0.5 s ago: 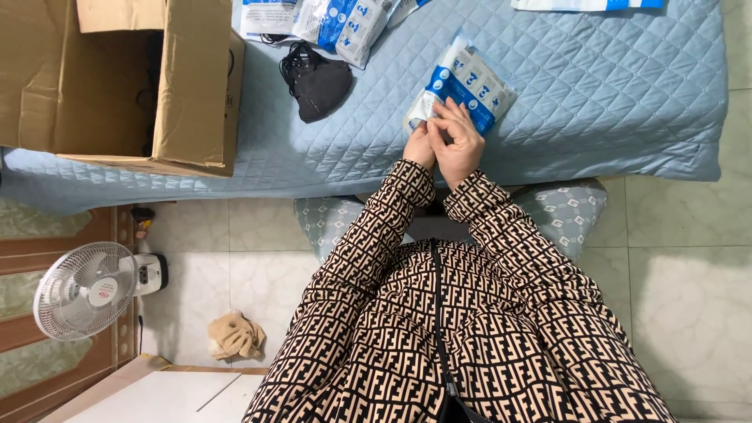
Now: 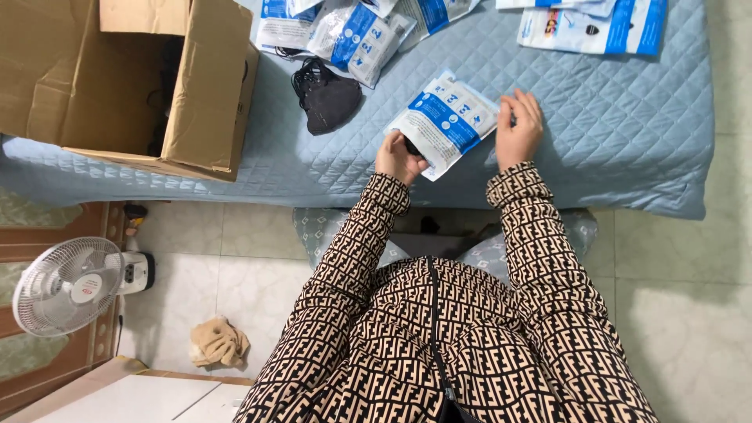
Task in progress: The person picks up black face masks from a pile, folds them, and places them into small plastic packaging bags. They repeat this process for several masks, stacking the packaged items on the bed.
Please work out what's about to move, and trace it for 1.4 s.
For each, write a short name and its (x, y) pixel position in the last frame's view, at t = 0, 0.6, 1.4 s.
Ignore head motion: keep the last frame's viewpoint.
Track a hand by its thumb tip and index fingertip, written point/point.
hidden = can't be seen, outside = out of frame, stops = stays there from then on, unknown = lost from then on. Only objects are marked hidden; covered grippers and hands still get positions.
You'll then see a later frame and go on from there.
blue and white plastic mask bag: (443, 123) (415, 73) outside
left hand: (396, 127)/(417, 129) (397, 70)/(386, 51) outside
right hand: (501, 101)/(502, 98) (493, 104)/(505, 87) (497, 103)/(504, 81)

